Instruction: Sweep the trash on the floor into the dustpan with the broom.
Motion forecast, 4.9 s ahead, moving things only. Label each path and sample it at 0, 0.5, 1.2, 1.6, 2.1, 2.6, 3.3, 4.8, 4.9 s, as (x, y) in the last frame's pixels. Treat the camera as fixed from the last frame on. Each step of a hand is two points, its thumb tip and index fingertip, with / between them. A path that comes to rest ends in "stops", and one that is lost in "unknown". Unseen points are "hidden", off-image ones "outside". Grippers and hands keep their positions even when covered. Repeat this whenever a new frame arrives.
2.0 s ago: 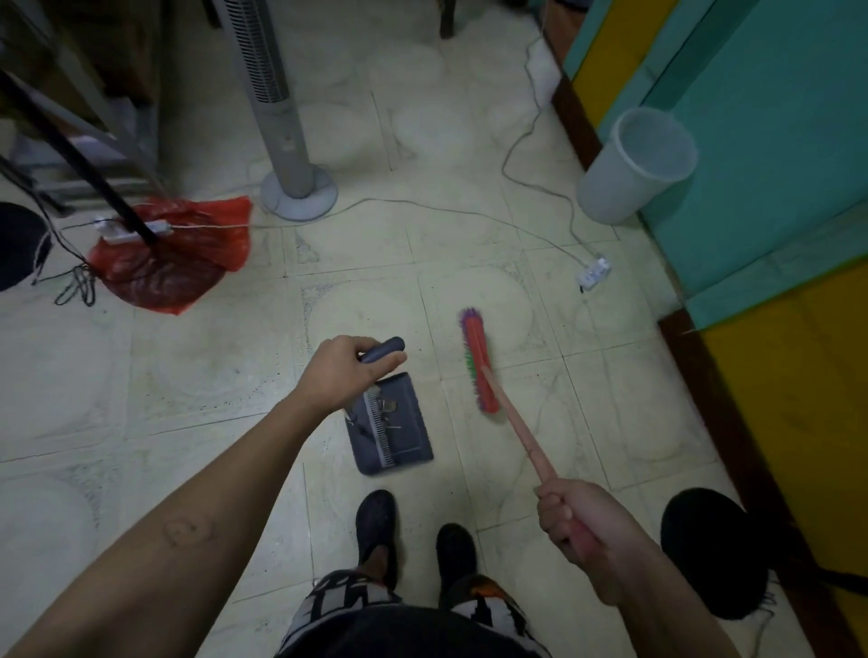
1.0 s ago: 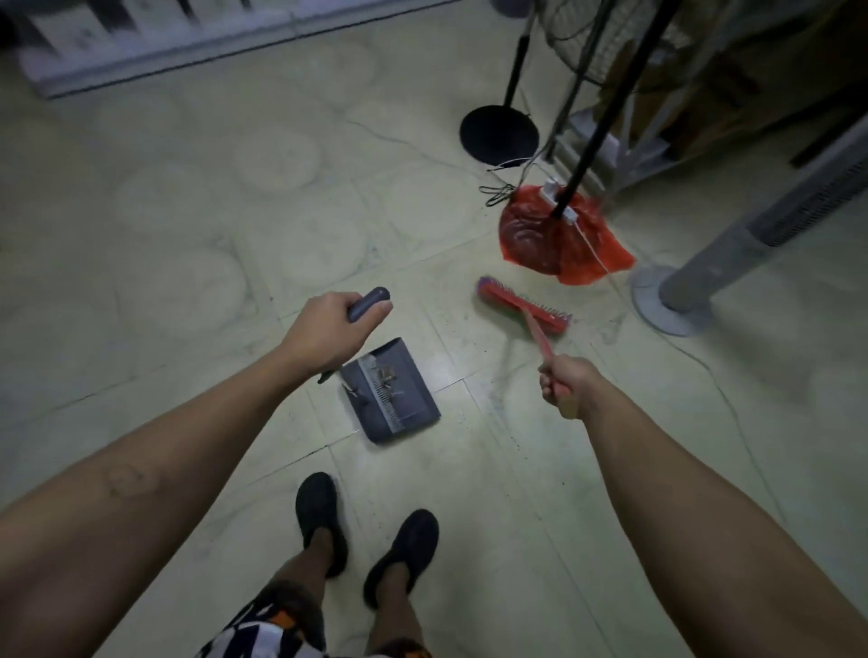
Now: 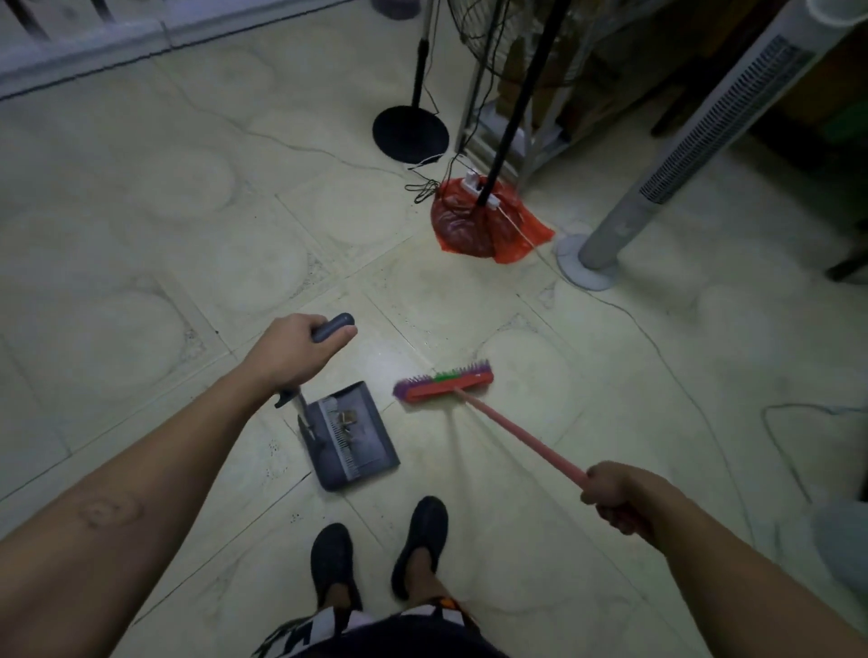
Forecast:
red broom with pink handle: (502, 422) (583, 482) (632, 469) (614, 438) (565, 425) (543, 464) (519, 431) (681, 414) (687, 403)
gray long-handled dustpan: (346, 434) (409, 412) (506, 425) (500, 424) (450, 426) (430, 437) (421, 450) (549, 356) (563, 330)
pile of paper scraps and debris: (347, 426) (413, 402) (510, 418) (503, 414) (450, 417) (429, 431) (417, 441) (549, 347) (563, 324)
left hand: (354, 325)/(321, 353) (446, 344)/(418, 353) (540, 356)/(515, 363) (494, 337)/(466, 351) (479, 339)/(452, 358) (446, 340)/(422, 361) (418, 347)/(398, 378) (553, 279)/(521, 297) (567, 259)/(535, 277)
right hand: (594, 497)/(596, 501) (669, 593)/(677, 596) (634, 544)/(626, 541) (618, 512)/(611, 512) (594, 515)/(587, 511) (635, 555)/(635, 561) (605, 496)/(606, 494) (702, 475)/(705, 479) (704, 462)/(707, 465)

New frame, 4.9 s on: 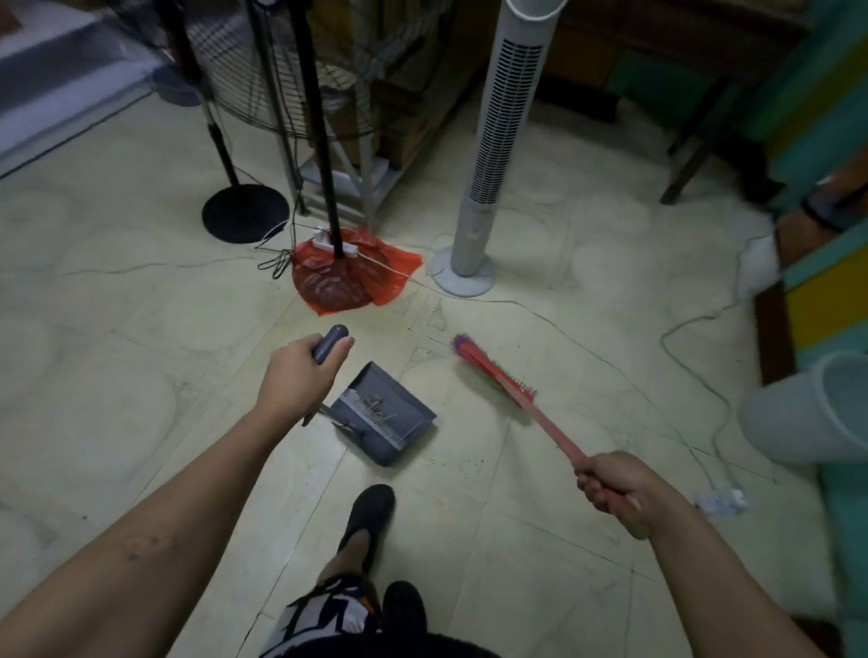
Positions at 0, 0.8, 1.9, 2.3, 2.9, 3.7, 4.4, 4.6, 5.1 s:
red broom with pink handle: (540, 417) (496, 301) (524, 422) (592, 471) (601, 476) (526, 416) (485, 444) (485, 418) (566, 476)
gray long-handled dustpan: (378, 412) (334, 301) (386, 319) (458, 356) (492, 396) (466, 378) (442, 376) (440, 373) (497, 396)
pile of paper scraps and debris: (376, 406) (330, 296) (384, 312) (459, 349) (494, 387) (470, 368) (485, 378) (489, 381) (501, 389)
left hand: (350, 339)/(327, 370) (336, 249)/(318, 266) (396, 274)/(372, 288) (471, 310)/(444, 315) (538, 352)/(508, 355) (529, 336)/(501, 341) (506, 333)/(473, 337) (495, 330)/(467, 336) (548, 366)/(512, 361)
right hand: (574, 471)/(576, 475) (506, 331)/(503, 324) (620, 528)/(617, 533) (700, 621)/(699, 627) (594, 544)/(593, 547) (536, 538)/(552, 536) (485, 532)/(485, 530) (505, 543)/(517, 543) (535, 571)/(534, 566)

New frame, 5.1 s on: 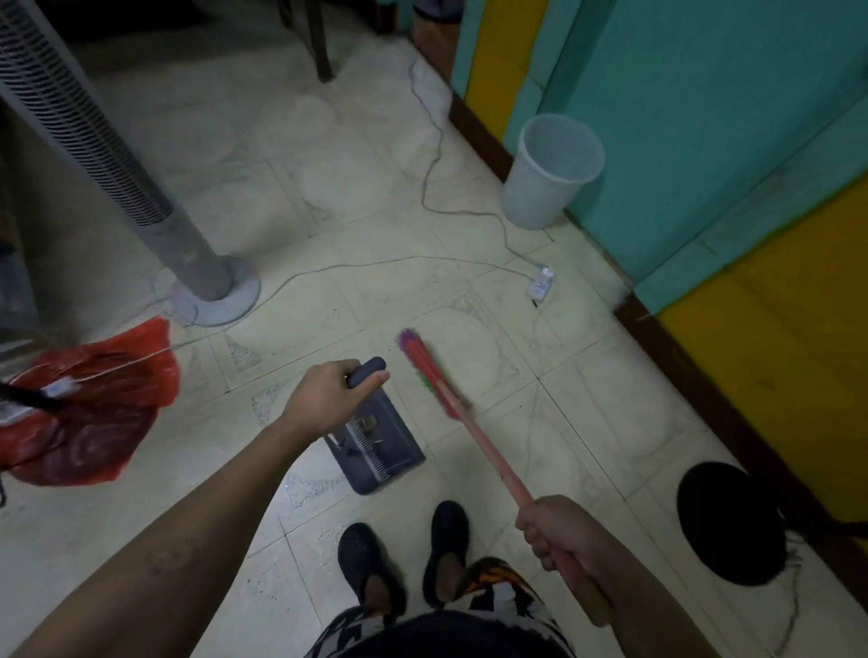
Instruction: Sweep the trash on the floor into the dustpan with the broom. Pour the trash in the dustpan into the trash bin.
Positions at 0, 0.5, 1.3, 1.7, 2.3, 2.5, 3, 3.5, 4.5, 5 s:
red broom with pink handle: (476, 433) (574, 410) (625, 362) (589, 368) (557, 363) (550, 372) (576, 331) (616, 230) outside outside
gray long-handled dustpan: (372, 441) (497, 403) (509, 360) (492, 338) (478, 340) (473, 339) (457, 316) (488, 246) (616, 50) outside
pile of paper scraps and debris: (369, 431) (486, 396) (500, 356) (484, 335) (473, 326) (469, 323) (460, 316) (487, 246) (609, 56) outside
left hand: (384, 370)/(352, 397) (490, 323)/(462, 348) (520, 296)/(494, 315) (510, 282)/(494, 299) (473, 336)/(468, 327) (469, 327)/(460, 324) (489, 261)/(481, 247) (513, 166)/(505, 154) outside outside
right hand: (521, 528)/(518, 528) (598, 446)/(581, 437) (647, 351)/(643, 347) (646, 326)/(607, 338) (581, 345)/(576, 349) (573, 362)/(572, 362) (613, 304)/(618, 302) (638, 208)/(643, 197) outside outside

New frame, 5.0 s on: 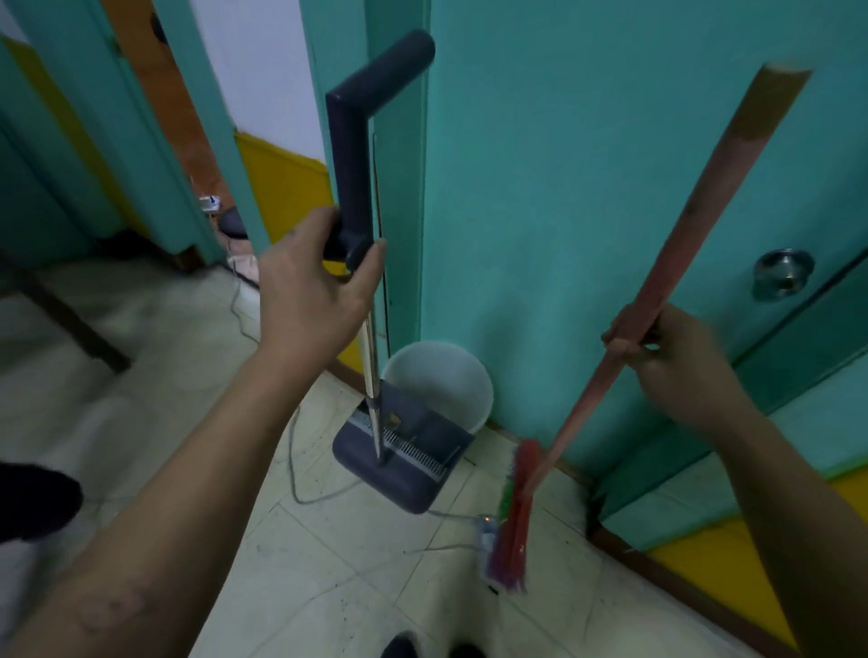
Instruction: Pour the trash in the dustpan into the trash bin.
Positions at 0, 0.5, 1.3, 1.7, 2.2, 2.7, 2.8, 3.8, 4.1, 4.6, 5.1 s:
red broom with pink handle: (608, 369) (595, 318) (567, 291) (588, 292) (617, 324) (634, 348) (636, 351) (646, 343) (662, 349) (679, 357) (682, 346)
gray long-handled dustpan: (399, 442) (462, 349) (445, 324) (449, 313) (452, 319) (469, 319) (469, 320) (475, 327) (485, 313) (497, 314) (504, 319)
pile of paper scraps and debris: (395, 425) (431, 372) hidden hidden (439, 346) (472, 365) (476, 371) (488, 383) stops
left hand: (377, 240)/(352, 233) (446, 218)/(432, 218) (443, 228)/(445, 244) (494, 211)/(487, 224) (539, 243)/(535, 250) (566, 260)/(557, 268) (567, 263)/(559, 269) (569, 296)/(566, 300) (573, 271)/(574, 276) (592, 258)/(585, 265) (590, 242)/(573, 254)
right hand: (609, 344)/(608, 332) (591, 301)/(592, 296) (567, 275)/(567, 268) (588, 275)/(592, 268) (621, 306)/(623, 301) (641, 330)/(644, 323) (644, 330)/(648, 324) (646, 331)/(652, 323) (656, 339)/(664, 331) (677, 341)/(684, 334) (677, 332)/(679, 328)

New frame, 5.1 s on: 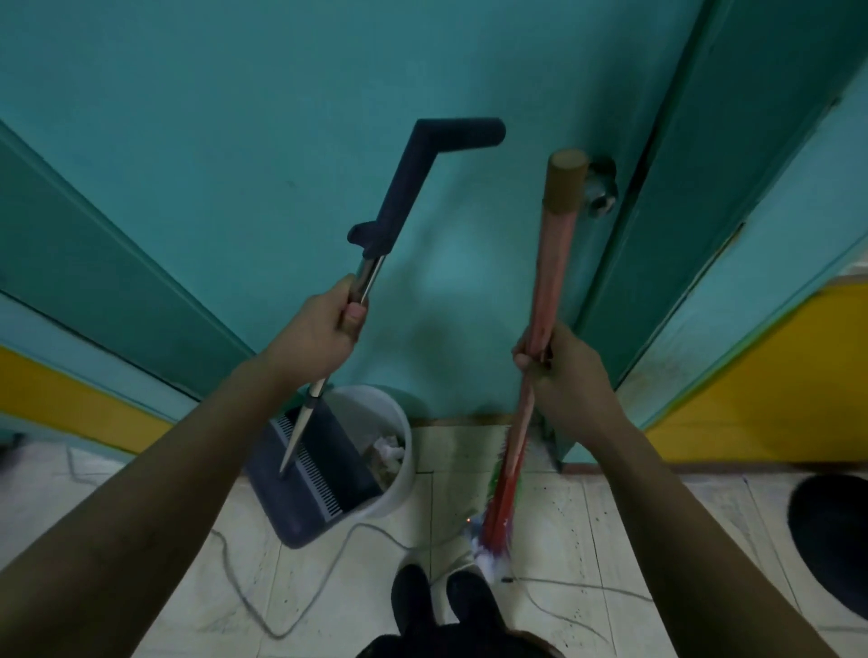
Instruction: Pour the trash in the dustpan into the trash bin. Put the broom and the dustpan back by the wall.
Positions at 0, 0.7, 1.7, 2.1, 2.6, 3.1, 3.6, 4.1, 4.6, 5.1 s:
red broom with pink handle: (533, 366) (516, 405) outside outside outside outside outside outside outside outside
gray long-handled dustpan: (311, 468) (277, 553) outside outside outside outside (865, 605) outside outside outside
left hand: (363, 299)/(357, 312) (301, 346)/(312, 357) (594, 484)/(552, 477) (811, 531)/(787, 558) outside outside outside outside outside outside
right hand: (520, 352)/(520, 344) (504, 402)/(497, 397) (841, 635)/(851, 628) outside outside outside outside outside outside outside

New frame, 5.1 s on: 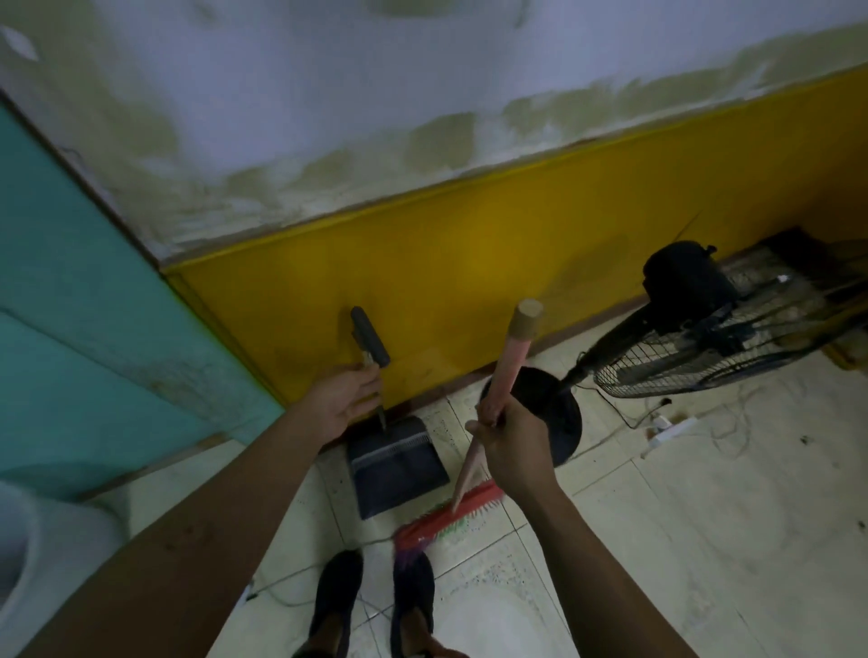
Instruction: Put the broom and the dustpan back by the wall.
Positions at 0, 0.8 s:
red broom with pink handle: (481, 437) (393, 403)
gray long-handled dustpan: (393, 464) (358, 457)
left hand: (382, 364)/(377, 369) (263, 403)/(255, 395)
right hand: (470, 418)/(476, 409) (402, 377)/(398, 383)

